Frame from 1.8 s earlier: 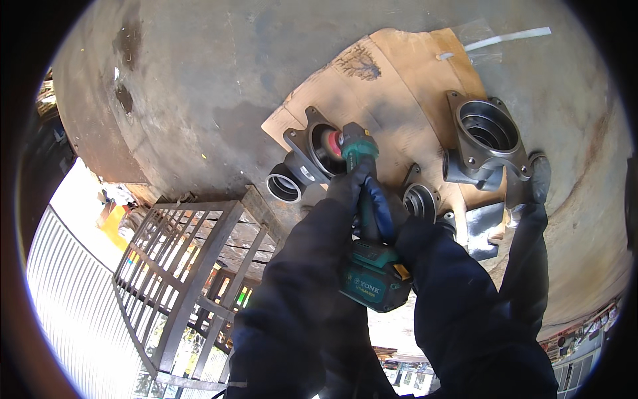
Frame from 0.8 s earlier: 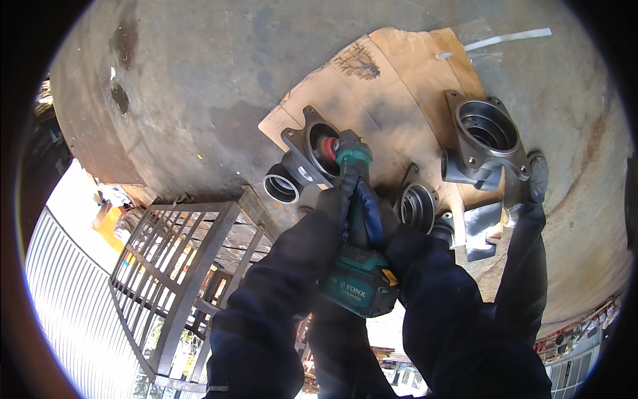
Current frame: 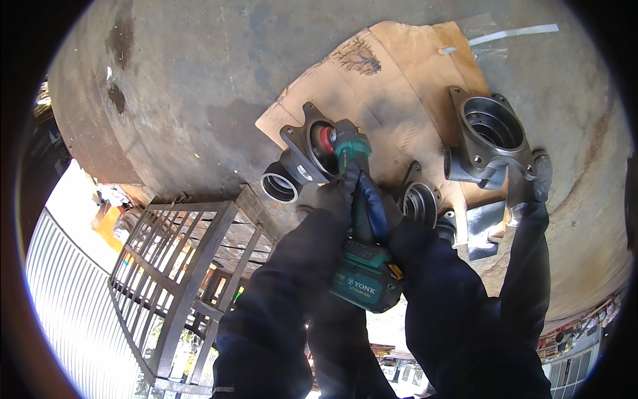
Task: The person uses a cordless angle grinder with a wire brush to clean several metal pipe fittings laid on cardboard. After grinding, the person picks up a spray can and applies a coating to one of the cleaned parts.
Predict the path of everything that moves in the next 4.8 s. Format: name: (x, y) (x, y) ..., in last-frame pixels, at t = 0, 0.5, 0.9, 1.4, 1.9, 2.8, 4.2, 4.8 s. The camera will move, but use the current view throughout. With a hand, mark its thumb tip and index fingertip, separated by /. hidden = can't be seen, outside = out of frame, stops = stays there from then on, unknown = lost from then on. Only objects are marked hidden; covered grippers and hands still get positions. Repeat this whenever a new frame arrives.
green cordless angle grinder with red wire brush: (359, 204) (369, 221) (346, 206) (356, 175) (396, 216) (408, 255) (407, 235) (406, 189)
left hand: (356, 168)/(353, 192) (367, 198)/(368, 204) (341, 175)/(342, 182) (350, 132)/(349, 151) (397, 193)/(395, 196) (316, 210)/(304, 191) (404, 194)/(419, 202) (391, 145)/(401, 151)
right hand: (358, 184)/(345, 184) (375, 206)/(355, 205) (338, 184)/(321, 191) (352, 143)/(338, 144) (396, 216)/(383, 199) (417, 245)/(388, 252) (386, 251)/(385, 242) (387, 185)/(387, 194)

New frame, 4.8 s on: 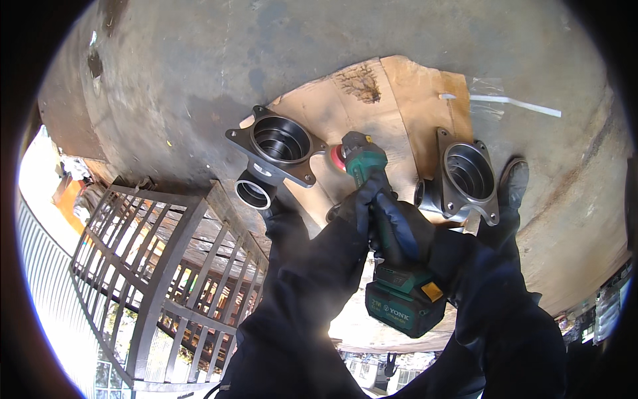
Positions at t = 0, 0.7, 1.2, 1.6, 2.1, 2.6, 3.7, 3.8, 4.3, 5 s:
green cordless angle grinder with red wire brush: (384, 219) (377, 224) (378, 234) (357, 211) (389, 276) (441, 340) (402, 316) (400, 316) (396, 314) (404, 297)
left hand: (375, 176)/(383, 182) (360, 177)/(373, 184) (370, 191)/(378, 197) (347, 165)/(354, 171) (392, 253)/(398, 234) (403, 310)/(407, 291) (405, 308)/(405, 300) (402, 305)/(402, 298) (393, 305)/(393, 296) (409, 280)/(406, 277)
right hand: (371, 218)/(366, 221) (367, 201)/(363, 228) (373, 217)/(366, 235) (346, 191)/(343, 219) (406, 276)/(386, 269) (438, 342)/(422, 335) (409, 311)/(396, 315) (409, 310)/(396, 315) (396, 316)/(390, 315) (405, 293)/(391, 295)

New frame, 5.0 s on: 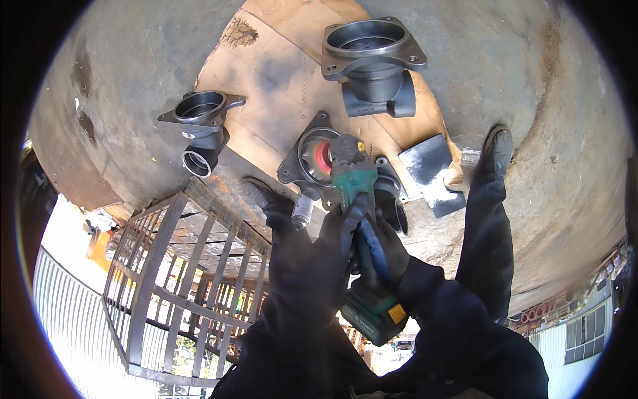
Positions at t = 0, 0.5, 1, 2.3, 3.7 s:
green cordless angle grinder with red wire brush: (363, 231) (352, 223) (349, 216) (390, 246) (388, 250)
flanged metal pipe fitting: (312, 160) (312, 160) (312, 160) (312, 160) (282, 151)
left hand: (358, 203)/(367, 207) (347, 206)/(349, 212) (342, 210)/(348, 218) (383, 254)/(381, 239) (265, 153)/(251, 138)
right hand: (357, 223)/(341, 230) (339, 199)/(331, 205) (335, 207)/(336, 213) (392, 234)/(376, 239) (390, 241)/(374, 250)

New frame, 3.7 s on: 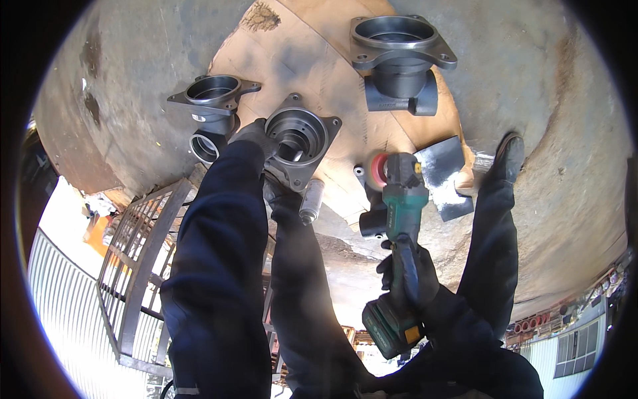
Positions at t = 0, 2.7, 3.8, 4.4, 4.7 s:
green cordless angle grinder with red wire brush: (402, 249) (375, 250) (423, 265) (447, 259) (424, 260)
flanged metal pipe fitting: (295, 142) (263, 160) (258, 183) (308, 177) (311, 176)
left hand: (277, 142)/(264, 126) (276, 182)/(262, 172) (247, 193)/(233, 185) (340, 172)/(335, 173) (349, 208)/(343, 200)
right hand: (404, 240)/(386, 249) (357, 252)/(365, 252) (406, 273)/(410, 274) (429, 270)/(432, 266) (408, 266)/(410, 262)

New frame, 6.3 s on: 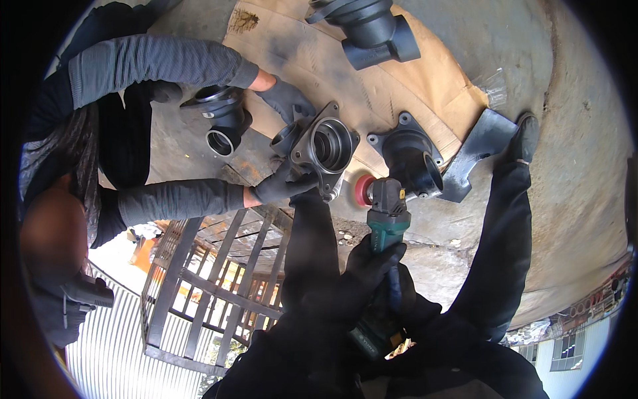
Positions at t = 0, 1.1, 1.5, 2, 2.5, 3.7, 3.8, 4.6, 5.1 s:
green cordless angle grinder with red wire brush: (384, 261) (332, 231) (355, 263) (364, 280) (363, 258) (323, 214) (318, 215) (326, 227) (299, 228)
left hand: (403, 247)/(392, 240) (336, 210)/(324, 193) (359, 251)/(349, 231) (365, 273)/(361, 256) (369, 252)/(366, 235) (323, 214)/(318, 201) (316, 214)/(312, 202) (321, 218)/(324, 214) (296, 227)/(293, 219)
right hand: (378, 271)/(371, 272) (336, 225)/(321, 229) (352, 265)/(343, 268) (354, 298)/(354, 288) (352, 276)/(352, 267) (326, 225)/(333, 216) (321, 223)/(327, 213) (329, 231)/(333, 219) (305, 234)/(306, 226)

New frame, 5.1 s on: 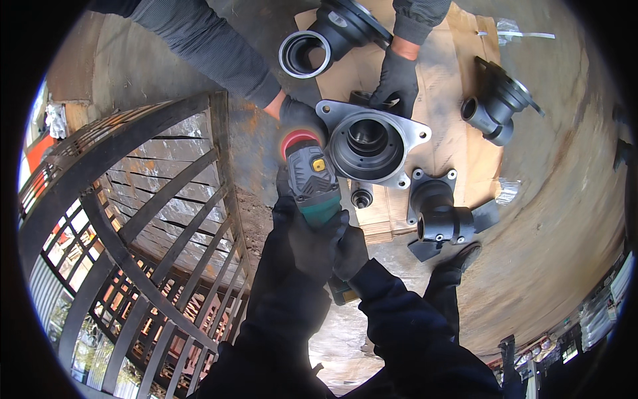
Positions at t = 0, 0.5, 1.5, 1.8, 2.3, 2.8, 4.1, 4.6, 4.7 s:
green cordless angle grinder with red wire brush: (324, 221) (320, 212) (340, 252) (359, 263) (400, 255) (402, 262) (374, 201) (378, 204) (379, 204)
left hand: (342, 219)/(329, 207) (333, 211)/(320, 195) (329, 243)/(345, 239) (374, 261)/(366, 248) (413, 255)/(410, 249) (413, 263)/(405, 247) (378, 205)/(374, 199) (388, 208)/(377, 195) (388, 206)/(377, 194)
right hand: (323, 234)/(321, 224) (303, 236)/(307, 223) (338, 265)/(337, 258) (356, 274)/(360, 263) (386, 268)/(395, 254) (391, 272)/(396, 257) (366, 214)/(378, 208) stops

